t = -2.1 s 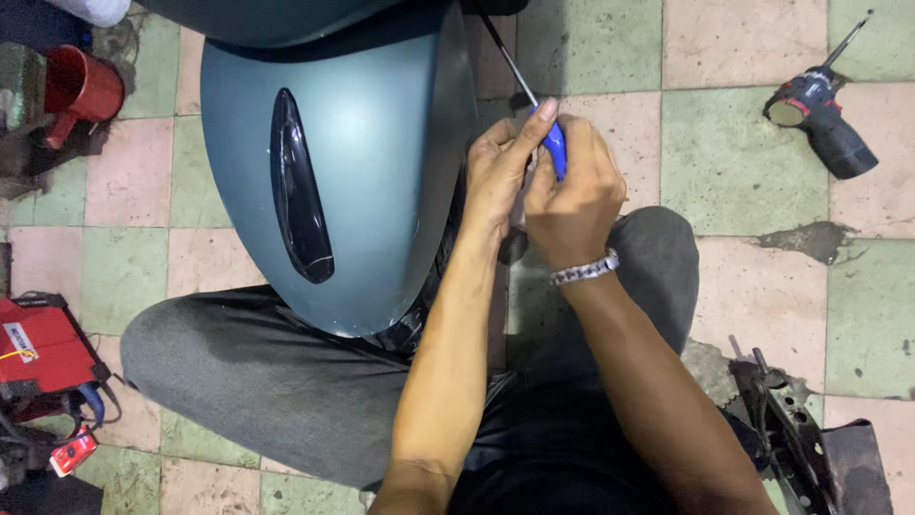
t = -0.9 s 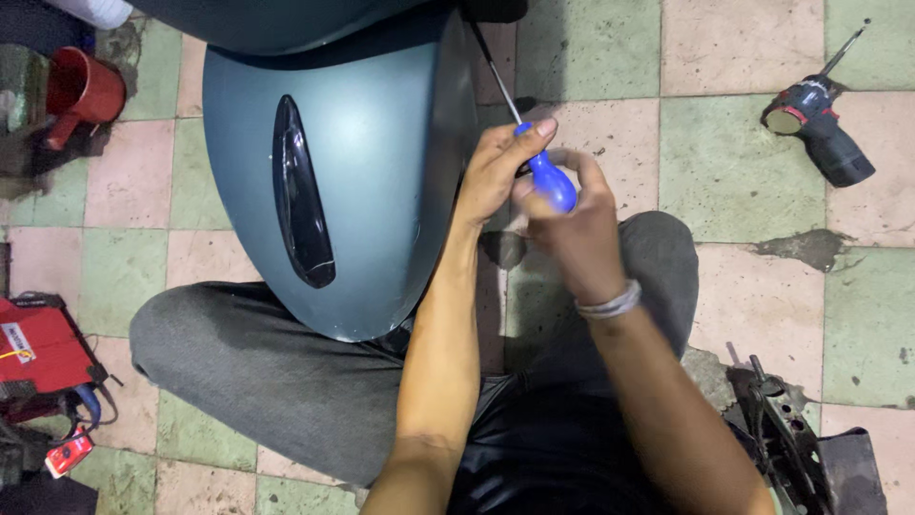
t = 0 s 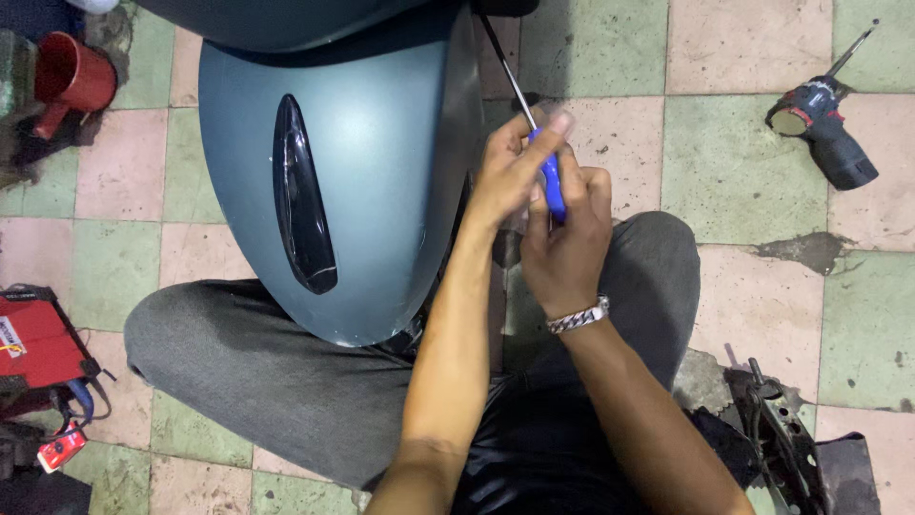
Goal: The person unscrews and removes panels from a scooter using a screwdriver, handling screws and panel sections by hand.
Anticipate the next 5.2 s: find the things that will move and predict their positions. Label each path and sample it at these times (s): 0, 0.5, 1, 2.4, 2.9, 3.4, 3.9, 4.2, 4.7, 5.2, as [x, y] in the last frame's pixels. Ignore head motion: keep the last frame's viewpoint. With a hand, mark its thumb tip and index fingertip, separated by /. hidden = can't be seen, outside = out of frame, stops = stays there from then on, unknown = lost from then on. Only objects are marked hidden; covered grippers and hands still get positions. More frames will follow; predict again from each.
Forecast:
blue-handled screwdriver: [535, 133] [545, 129] [531, 130] [588, 225] [544, 168] [552, 171] [551, 168] [554, 166] [534, 176] [513, 179]
left hand: [554, 127]/[558, 137] [513, 71]/[529, 84] [494, 80]/[520, 79] [491, 104]/[513, 107] [534, 194]/[549, 207] [557, 225]/[574, 240] [558, 226]/[574, 240] [562, 227]/[573, 231] [540, 220]/[529, 224] [498, 226]/[528, 234]
right hand: [534, 178]/[560, 152] [548, 155]/[566, 153] [515, 99]/[517, 115] [571, 214]/[576, 222] [537, 148]/[528, 169] [545, 140]/[541, 157] [545, 140]/[538, 156] [549, 137]/[545, 157] [543, 146]/[523, 162] [503, 199]/[505, 204]

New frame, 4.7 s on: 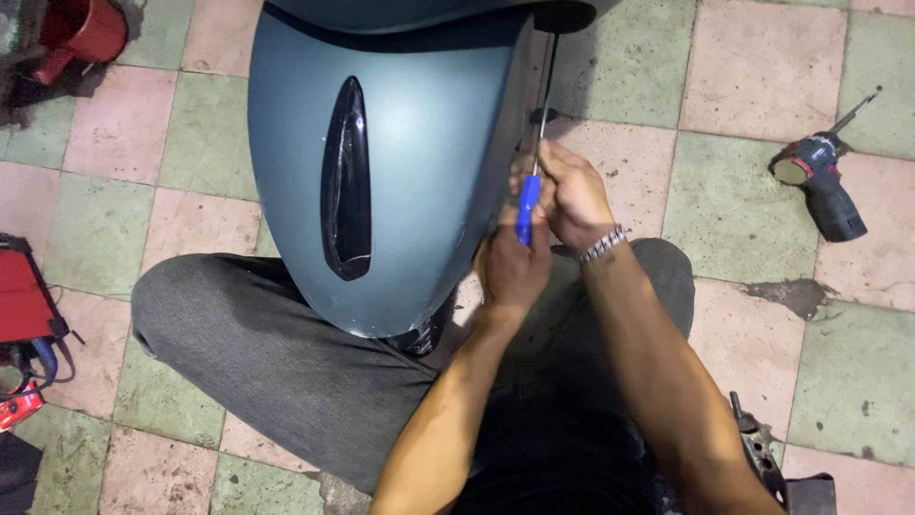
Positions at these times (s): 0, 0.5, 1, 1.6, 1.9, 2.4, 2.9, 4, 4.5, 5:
blue-handled screwdriver: [535, 167] [515, 168] [507, 162] [528, 167] [514, 169] [513, 174] [518, 179] [531, 189] [550, 203] [565, 247]
left hand: [538, 209]/[525, 214] [497, 212]/[522, 225] [478, 213]/[506, 227] [541, 230]/[515, 237] [520, 227]/[527, 238] [503, 222]/[526, 239] [518, 233]/[517, 246] [517, 133]/[538, 143] [535, 94]/[528, 80] [513, 128]/[513, 119]
right hand: [545, 141]/[525, 154] [503, 187]/[504, 193] [510, 179]/[492, 179] [507, 173]/[511, 185] [512, 188]/[500, 191] [513, 193]/[502, 192] [508, 176]/[506, 195] [522, 160]/[530, 171] [534, 171]/[539, 179] [559, 224]/[552, 227]

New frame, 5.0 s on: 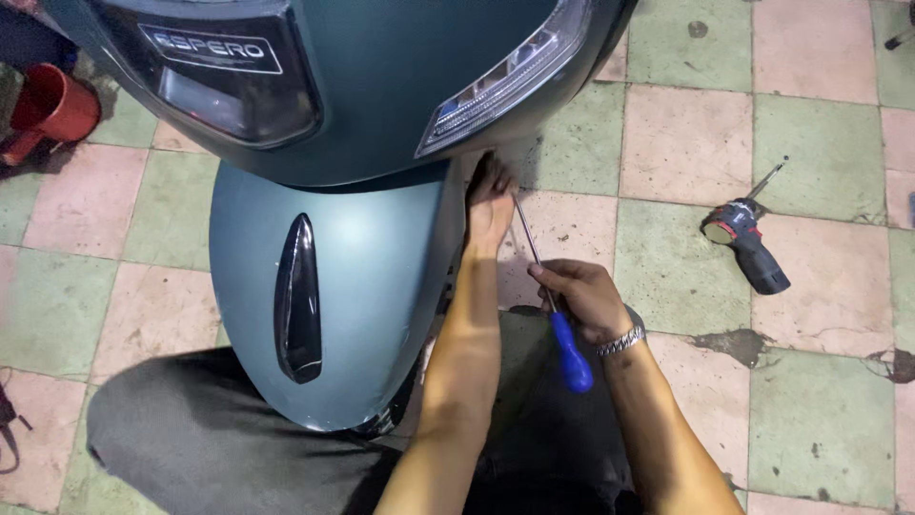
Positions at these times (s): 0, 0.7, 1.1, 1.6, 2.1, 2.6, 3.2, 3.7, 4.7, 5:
blue-handled screwdriver: [548, 293] [690, 387] [693, 332] [755, 242] [860, 206] [779, 239] [683, 278] [605, 296] [490, 323] [442, 287]
left hand: [490, 177]/[489, 167] [591, 364]/[604, 383] [598, 256]/[612, 263] [574, 132]/[577, 132] [904, 128]/[867, 109] outside [591, 360]/[563, 335] [503, 227]/[496, 190] [388, 219]/[380, 218] [365, 226]/[361, 221]
right hand: [540, 272]/[533, 273] [670, 392]/[658, 383] [675, 347]/[665, 345] [755, 261]/[740, 263] [870, 246]/[839, 250] outside/[889, 317] [657, 296]/[634, 314] [493, 235]/[485, 235] [452, 301]/[441, 316] [408, 285]/[401, 311]

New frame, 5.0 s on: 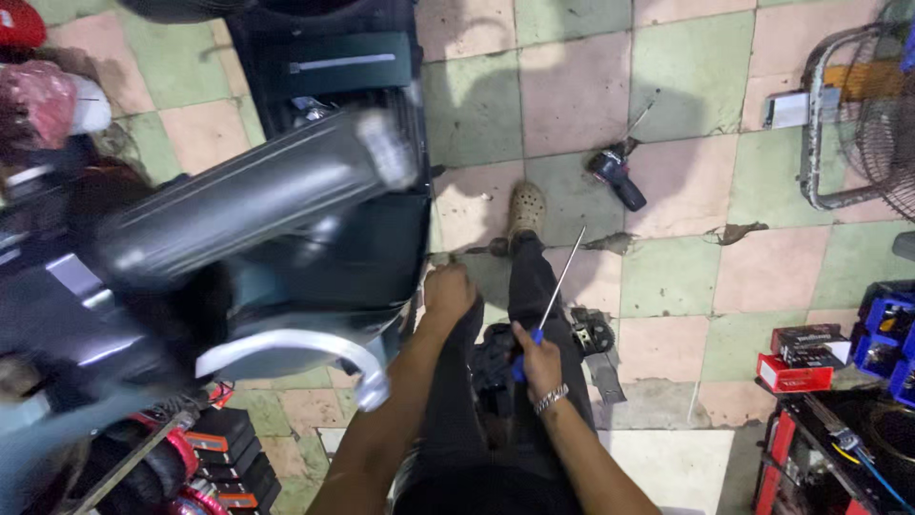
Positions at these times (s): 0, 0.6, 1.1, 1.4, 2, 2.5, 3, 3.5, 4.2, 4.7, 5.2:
blue-handled screwdriver: [542, 323] [482, 304] [470, 344] [444, 431] [378, 431] [429, 430] [389, 440] [68, 342] [113, 332] [430, 298] [449, 254]
left hand: [469, 280]/[463, 273] [420, 438]/[416, 431] [299, 351]/[301, 343] [259, 278]/[269, 284] [256, 215]/[257, 222] [233, 323]/[253, 318] [172, 260]/[201, 245] [181, 254]/[216, 252] [194, 254]/[205, 248] [293, 411]/[294, 388] [413, 267]/[411, 245]
right hand: [516, 327]/[514, 345] [460, 318]/[460, 309] [451, 339]/[450, 333] [435, 411]/[428, 406] [362, 399]/[366, 396] [421, 416]/[410, 422] [370, 477]/[393, 471] [86, 342]/[73, 320] [123, 339]/[120, 317] [409, 284]/[417, 265] [421, 259]/[428, 248]

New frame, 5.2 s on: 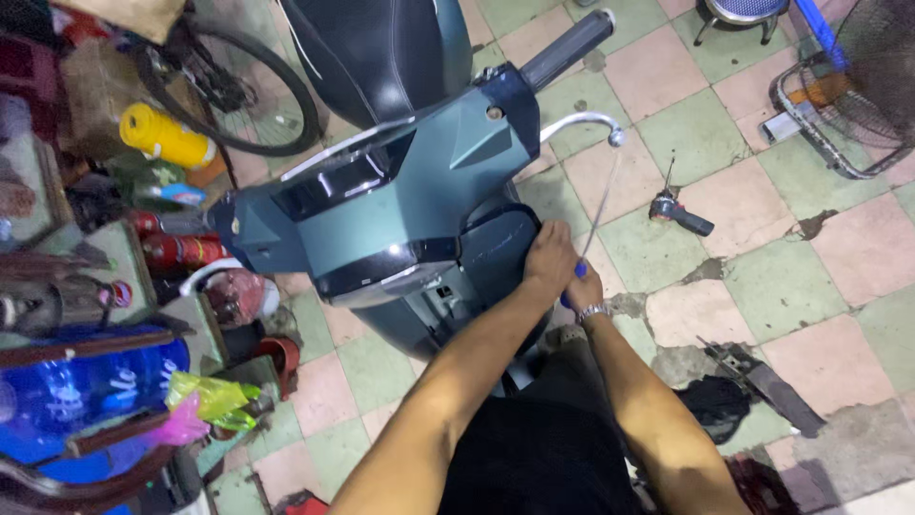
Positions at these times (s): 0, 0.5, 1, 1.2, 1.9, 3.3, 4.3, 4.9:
blue-handled screwdriver: [585, 253] [566, 253] [559, 252] [561, 262] [564, 264] [536, 161] [537, 104] [577, 193]
left hand: [565, 254]/[557, 242] [559, 273]/[551, 262] [554, 260]/[544, 254] [555, 265]/[544, 257] [559, 274]/[550, 266] [561, 177]/[565, 182] [484, 195]/[475, 197] [590, 180]/[573, 173]
right hand: [563, 263]/[564, 258] [556, 264]/[556, 261] [547, 267]/[546, 260] [545, 264]/[546, 259] [548, 274]/[548, 279] [543, 174]/[547, 182] [535, 124]/[556, 130] [565, 212]/[560, 216]

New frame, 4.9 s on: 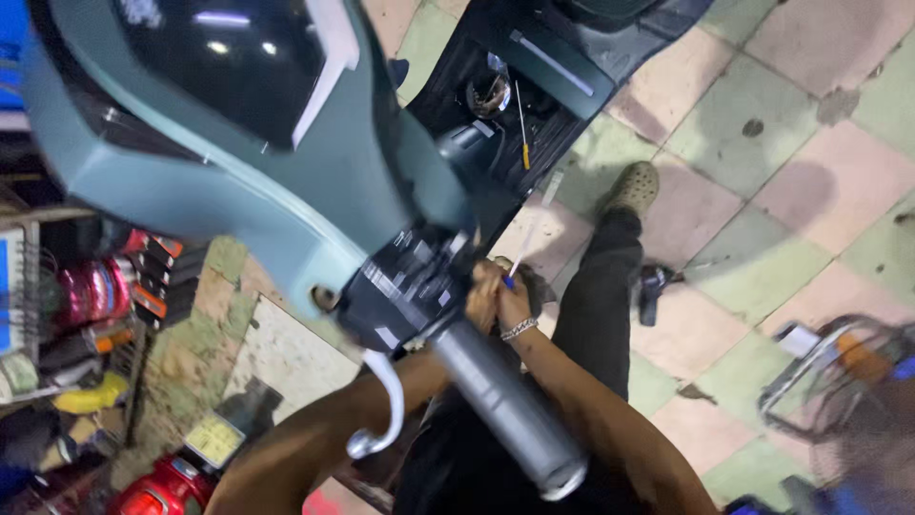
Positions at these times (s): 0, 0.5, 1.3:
blue-handled screwdriver: [513, 272] [482, 292] [456, 324]
left hand: [498, 297]/[499, 273] [464, 310]/[483, 288] [416, 338]/[443, 318]
right hand: [483, 277]/[481, 272] [454, 303]/[465, 287] [435, 314]/[433, 304]

